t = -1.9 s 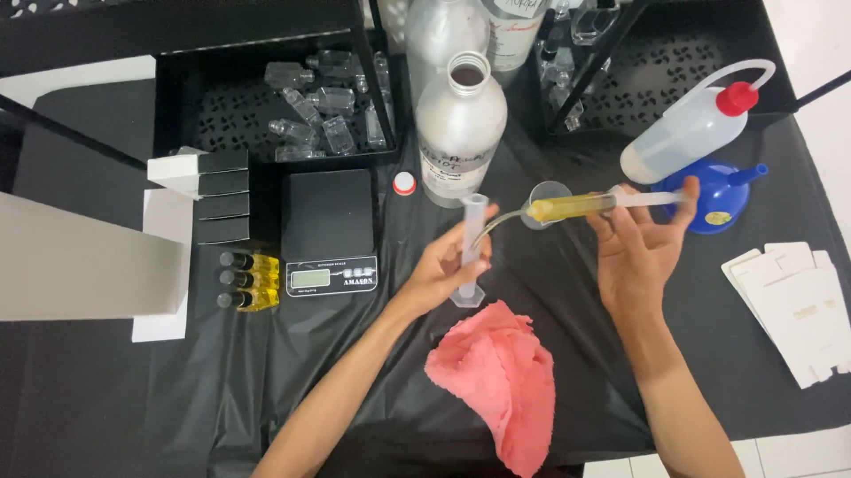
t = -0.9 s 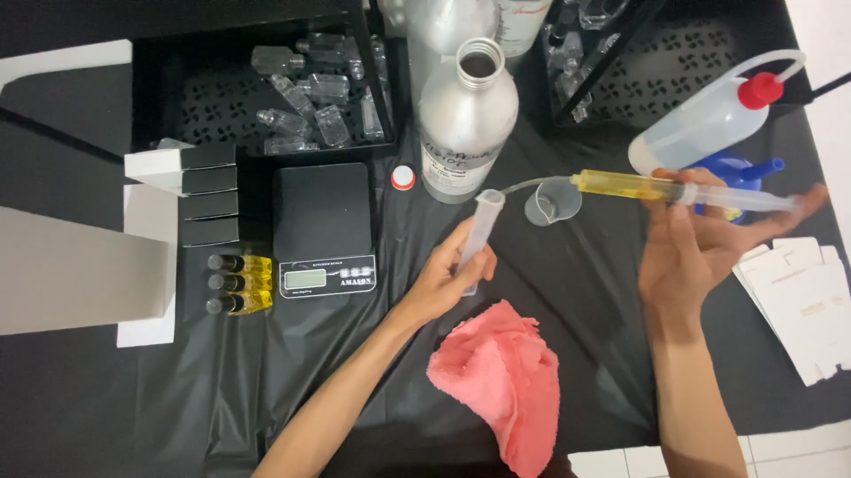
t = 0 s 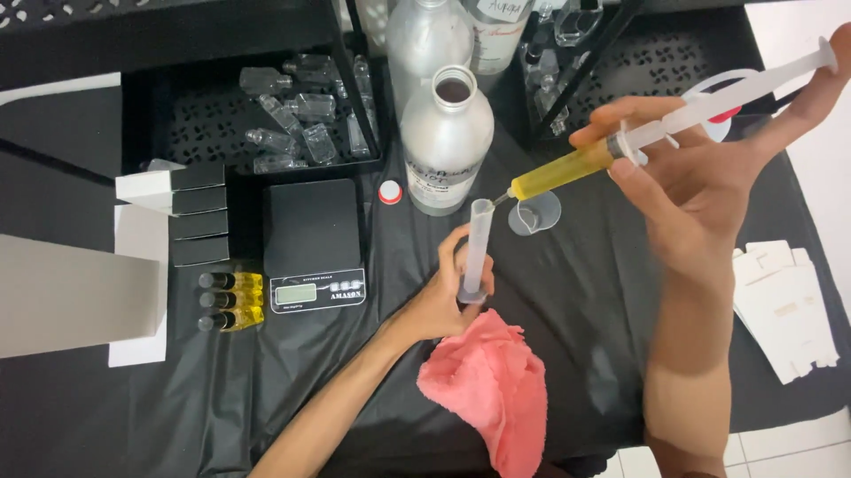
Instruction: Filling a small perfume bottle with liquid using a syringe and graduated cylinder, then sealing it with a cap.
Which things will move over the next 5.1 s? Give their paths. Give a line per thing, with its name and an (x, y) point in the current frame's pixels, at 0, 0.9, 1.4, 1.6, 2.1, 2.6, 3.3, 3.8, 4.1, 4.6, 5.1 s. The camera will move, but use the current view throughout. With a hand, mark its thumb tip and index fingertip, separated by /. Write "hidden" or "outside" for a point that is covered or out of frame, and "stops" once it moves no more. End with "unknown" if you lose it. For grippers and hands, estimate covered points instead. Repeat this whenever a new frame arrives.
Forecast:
clear plastic graduated cylinder: (476, 251) (476, 229) (468, 245) (470, 248) (462, 242) (471, 236) (477, 233) (493, 232) (527, 244) (550, 257) (554, 260)
plastic syringe with tube: (632, 139) (658, 134) (646, 189) (634, 213) (647, 223) (650, 213) (635, 199) (669, 215) (708, 225) (730, 246) (735, 252)
left hand: (484, 300)/(471, 226) (453, 270)/(464, 242) (461, 270)/(483, 254) (481, 292)/(492, 281) (476, 287)/(468, 260) (463, 293)/(474, 254) (467, 294)/(472, 248) (472, 298)/(476, 245) (477, 295)/(496, 261) (520, 315)/(513, 269) (515, 311)/(516, 267)
right hand: (613, 145)/(819, 64) (663, 143)/(700, 137) (661, 202)/(666, 200) (635, 232)/(656, 216) (656, 239)/(659, 214) (664, 237)/(663, 206) (670, 226)/(664, 197) (764, 256)/(734, 201) (807, 264)/(751, 203) (774, 332)/(788, 315) (769, 335)/(790, 323)

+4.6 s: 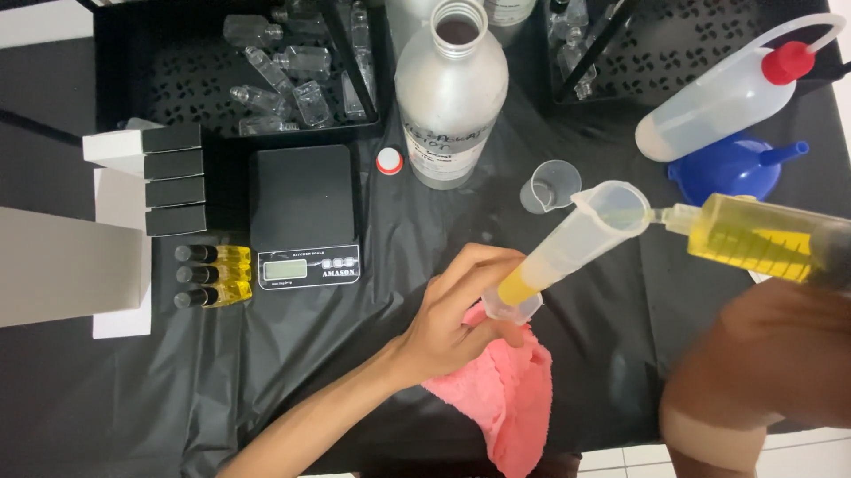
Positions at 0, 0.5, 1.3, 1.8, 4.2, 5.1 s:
clear plastic graduated cylinder: (565, 252) (570, 256) (565, 257) (565, 258) (500, 198) (560, 245)
plastic syringe with tube: (778, 243) (786, 252) (778, 259) (777, 260) (844, 107) hidden
left hand: (527, 316)/(522, 265) (522, 311)/(525, 263) (528, 326)/(521, 259) (526, 311)/(523, 263) (485, 287)/(482, 235) (491, 311)/(493, 261)
right hand: (824, 347)/(841, 327) (821, 353)/(846, 339) (819, 360)/outside (810, 353)/(849, 335) outside (520, 334)/(561, 262)

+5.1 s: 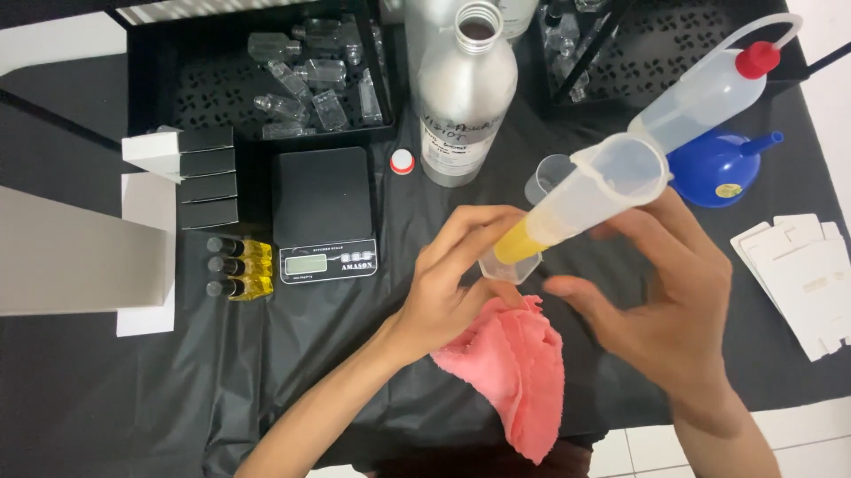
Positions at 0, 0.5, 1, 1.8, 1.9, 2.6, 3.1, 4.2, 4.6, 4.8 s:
clear plastic graduated cylinder: (574, 206) (552, 152) (674, 127) (665, 113) (682, 66) (609, 91) (547, 174) (553, 190) stops
small clear plastic beaker: (548, 179) (548, 179) (548, 179) (548, 179) (548, 179) (527, 219) (495, 219) (495, 211) (496, 214) (498, 218)
left hand: (513, 273)/(517, 220) (484, 250)/(494, 172) (484, 227)/(525, 250) (505, 235)/(523, 247) (511, 237)/(521, 244) (533, 247)/(519, 182) (502, 244)/(485, 181) (503, 237)/(492, 180) (506, 238)/(498, 188) (507, 241)/(502, 192)
right hand: (546, 276)/(578, 213) (523, 213)/(541, 178) (591, 186)/(614, 154) (605, 163)/(630, 132) (644, 120)/(652, 94) (607, 141)/(594, 115) (552, 197)/(541, 168) (577, 176)/(561, 166) (582, 175)/(562, 169) (582, 173)/(556, 172)

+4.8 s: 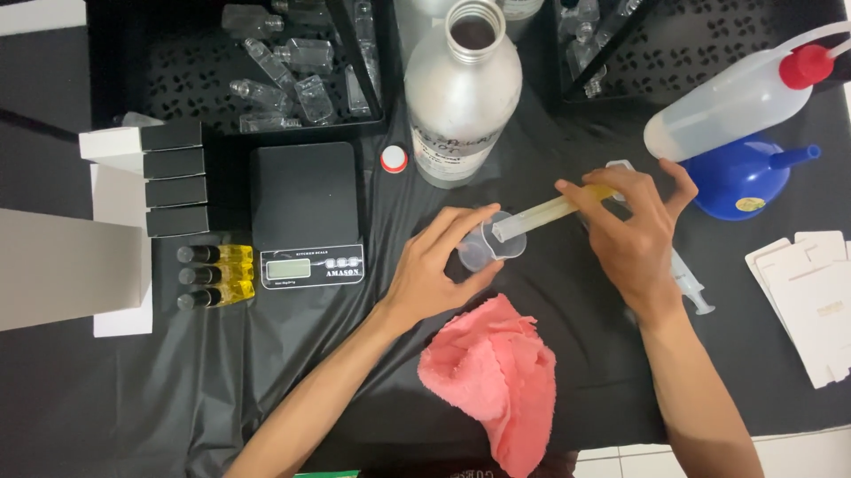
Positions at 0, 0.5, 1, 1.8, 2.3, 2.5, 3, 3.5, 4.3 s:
clear plastic graduated cylinder: (553, 210) (545, 226) (559, 231) (565, 225) (565, 223) (565, 220) (569, 219) (573, 201) (582, 171)
right hand: (591, 186)/(562, 186) (602, 184)/(552, 199) (604, 188)/(555, 209) (602, 182)/(580, 200) (593, 182)/(579, 198) (598, 179)/(580, 195) (601, 177)/(582, 191) (598, 187)/(584, 178) (560, 193)/(567, 172)

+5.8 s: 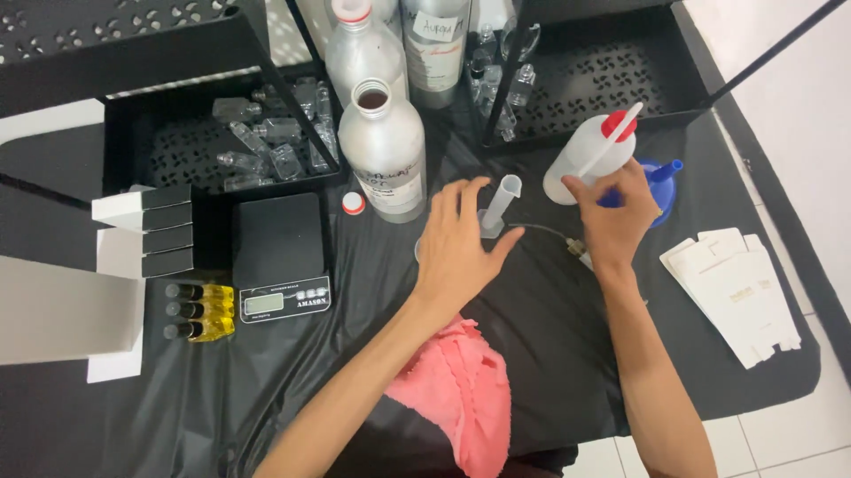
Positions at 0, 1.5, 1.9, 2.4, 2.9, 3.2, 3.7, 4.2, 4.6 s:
clear plastic graduated cylinder: (500, 204) (476, 192) (479, 195) (469, 189) (464, 186) (466, 185) (476, 192) stops
squeeze wash bottle with red cap: (589, 159) (560, 205) (550, 203) (545, 206) (545, 219) (542, 221) (558, 222) stops
left hand: (518, 228)/(484, 179) (476, 200)/(475, 167) (477, 202)/(476, 167) (464, 197)/(466, 157) (456, 192)/(472, 158) (456, 196)/(471, 162) (469, 204)/(479, 166) stops
right hand: (570, 172)/(597, 186) (521, 222)/(585, 175) (517, 219)/(578, 170) (514, 224)/(575, 172) (511, 235)/(577, 186) (510, 236)/(571, 190) (524, 234)/(592, 194) (523, 232)/(588, 193) (524, 231)/(583, 194)

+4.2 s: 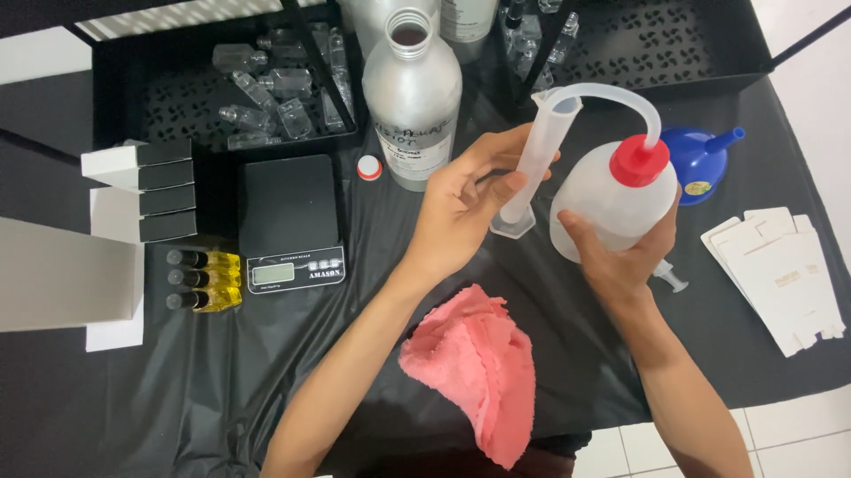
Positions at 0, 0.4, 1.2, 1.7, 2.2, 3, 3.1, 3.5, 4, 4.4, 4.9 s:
clear plastic graduated cylinder: (536, 161) (533, 159) (533, 158) (531, 156) (528, 155) (530, 143) (525, 140) (469, 132) (443, 126) (456, 126) (447, 123)
squeeze wash bottle with red cap: (614, 199) (612, 199) (609, 201) (608, 202) (606, 204) (614, 207) (607, 205) (572, 172) (551, 163) (559, 157) (560, 156)
left hand: (529, 176)/(541, 130) (528, 172)/(536, 126) (526, 172)/(534, 128) (524, 173)/(532, 128) (521, 171)/(530, 126) (515, 170)/(523, 125) (505, 168)/(514, 127) (445, 159)/(469, 116) (419, 153)/(439, 110) (431, 160)/(444, 119) (422, 160)/(436, 113)
right hand: (569, 208)/(655, 164) (572, 207)/(651, 165) (574, 206)/(647, 170) (575, 206)/(648, 172) (578, 208)/(647, 175) (572, 218)/(637, 179) (566, 216)/(634, 172) (520, 196)/(575, 102) (502, 187)/(545, 97) (507, 183)/(548, 90) (508, 185)/(550, 91)

